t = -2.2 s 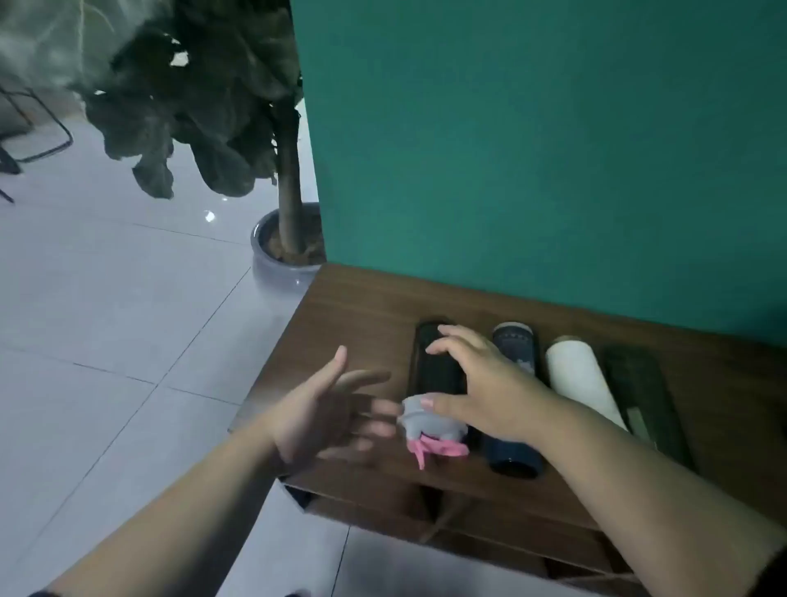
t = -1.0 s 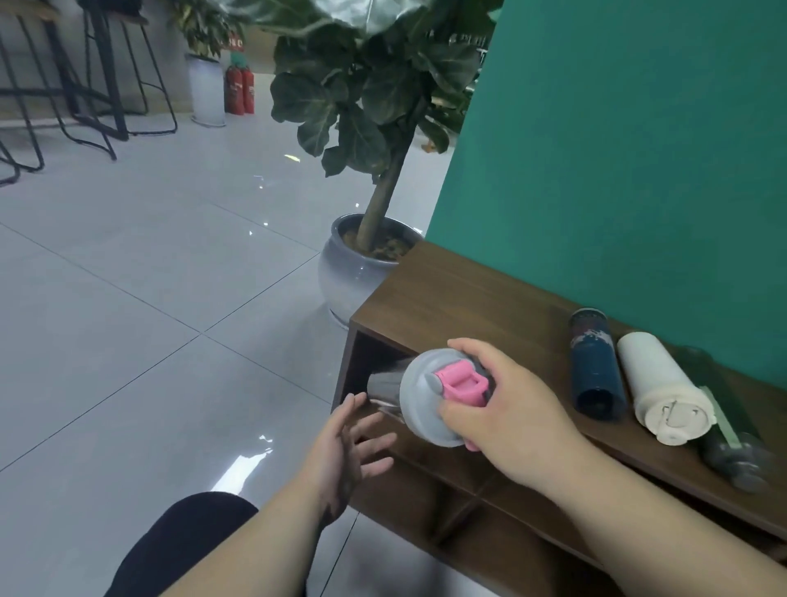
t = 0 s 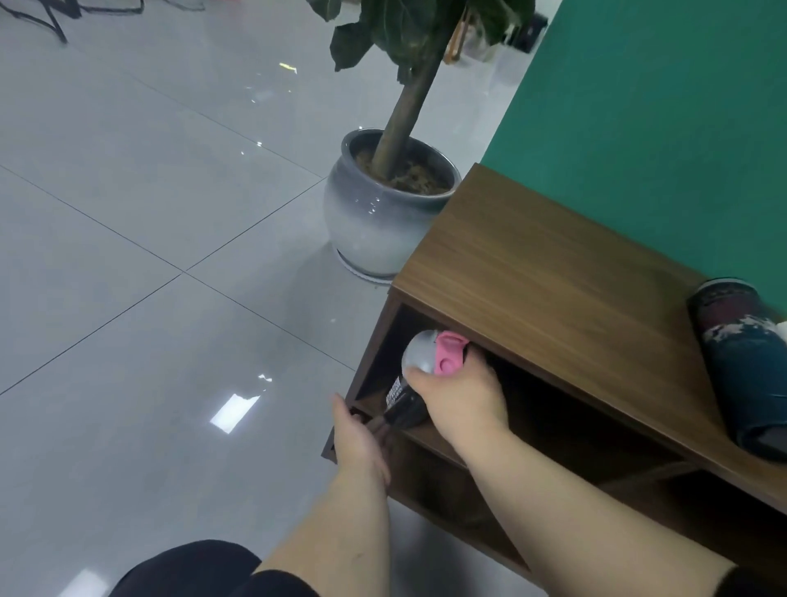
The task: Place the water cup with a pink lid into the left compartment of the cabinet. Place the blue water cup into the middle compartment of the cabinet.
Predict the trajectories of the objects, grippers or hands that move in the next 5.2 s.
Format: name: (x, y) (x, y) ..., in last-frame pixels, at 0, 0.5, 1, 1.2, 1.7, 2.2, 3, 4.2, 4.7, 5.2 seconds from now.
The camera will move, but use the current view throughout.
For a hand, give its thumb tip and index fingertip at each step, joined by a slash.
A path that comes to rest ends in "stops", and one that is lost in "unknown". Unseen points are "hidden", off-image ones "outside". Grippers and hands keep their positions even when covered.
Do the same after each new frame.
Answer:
blue patterned tumbler: (744, 367) (744, 367) (744, 367) (744, 367) (744, 367) (742, 349) (582, 511) (514, 432) stops
left hand: (340, 390)/(366, 411) (343, 392)/(371, 402) (348, 394)/(367, 411) (346, 399)/(370, 404) (439, 416)/(470, 438) (474, 460)/(499, 490) (509, 485)/(524, 500) (462, 419)/(491, 438) (463, 415)/(491, 440) (468, 415)/(493, 442)
right hand: (402, 367)/(455, 346) (398, 359)/(456, 352) (398, 360)/(458, 350) (394, 382)/(470, 349) (626, 486)/(623, 477) (738, 411)/outside outside/(731, 484) (527, 440)/(542, 423) (521, 434)/(542, 420) (519, 439)/(543, 422)

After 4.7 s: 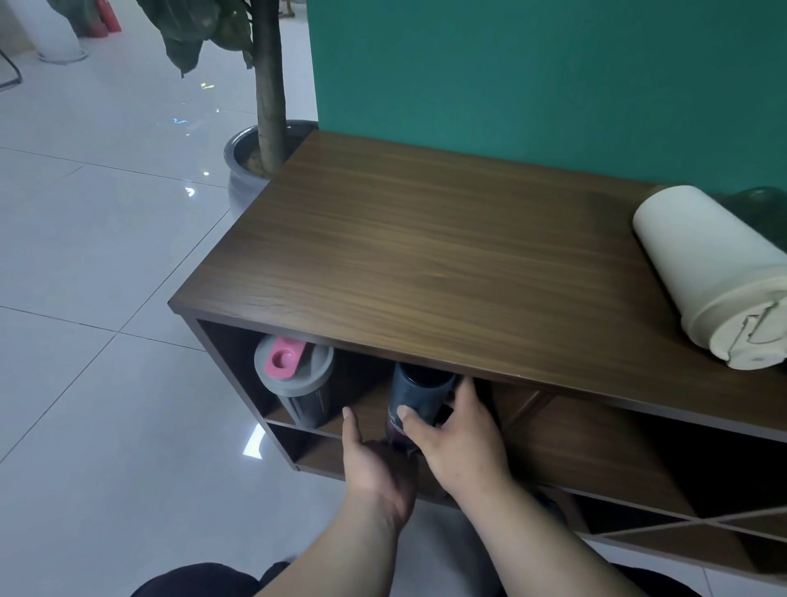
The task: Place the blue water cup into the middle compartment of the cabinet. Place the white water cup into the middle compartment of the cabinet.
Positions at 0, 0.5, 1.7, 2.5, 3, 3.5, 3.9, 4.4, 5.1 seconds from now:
white lidded travel cup: (717, 273) (717, 273) (696, 264) (690, 553) (594, 501) (575, 442) (557, 434) (568, 436) (568, 436)
translucent green bottle with strap: (760, 212) (760, 212) (760, 212) (760, 212) (760, 212) (760, 212) (760, 212) (760, 212) (785, 293)
left hand: (361, 401)/(411, 413) (363, 400)/(414, 414) (443, 454)/(499, 480) (585, 505)/(609, 513) (535, 454)/(575, 481) (524, 442)/(563, 459) (520, 435)/(558, 447) (531, 455)/(568, 486) (559, 479)/(589, 517)
right hand: (395, 409)/(433, 382) (393, 415)/(436, 384) (679, 329)/(778, 228) outside (594, 572)/(659, 460) (578, 454)/(602, 411) (557, 431)/(570, 404) (616, 489)/(636, 418) (782, 374)/outside

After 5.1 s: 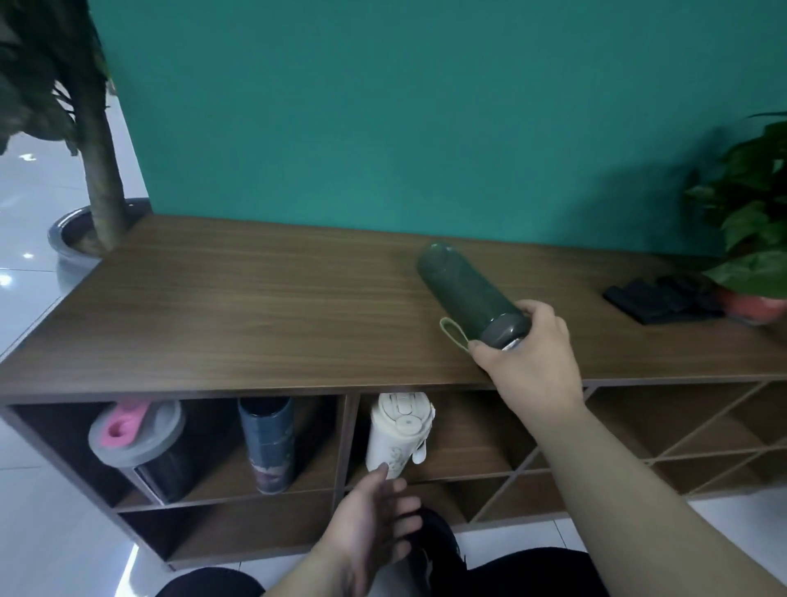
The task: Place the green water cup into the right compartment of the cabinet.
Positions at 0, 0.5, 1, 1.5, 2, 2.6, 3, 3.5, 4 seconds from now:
translucent green bottle with strap: (473, 298) (616, 447) (505, 455) (486, 431) (483, 431) (495, 424) (495, 425) (484, 430) (483, 434)
left hand: (388, 466)/(416, 489) (429, 481)/(462, 506) (440, 458)/(477, 477) (436, 439)/(465, 463) (444, 434)/(456, 456) (466, 479)/(472, 490) (473, 409)/(465, 397) (478, 403)/(477, 403) (358, 461)/(353, 454)
right hand: (470, 346)/(510, 307) (628, 529)/(710, 435) (509, 464)/(526, 408) (491, 423)/(500, 386) (487, 415)/(497, 381) (486, 432)/(513, 386) (512, 439)/(523, 388) (506, 442)/(505, 394) (441, 466)/(438, 413)

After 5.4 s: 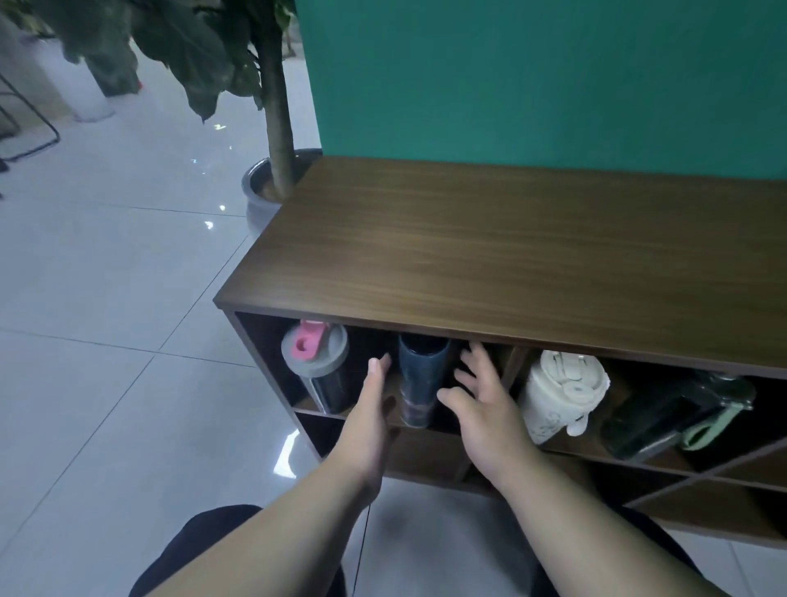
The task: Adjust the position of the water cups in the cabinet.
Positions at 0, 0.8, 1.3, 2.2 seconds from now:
left hand: (380, 355)/(394, 348) (357, 367)/(368, 375) (279, 354)/(308, 359) (281, 351)/(302, 357)
right hand: (439, 393)/(464, 336) (400, 447)/(413, 404) (326, 340)/(346, 321) (327, 360)/(337, 329)

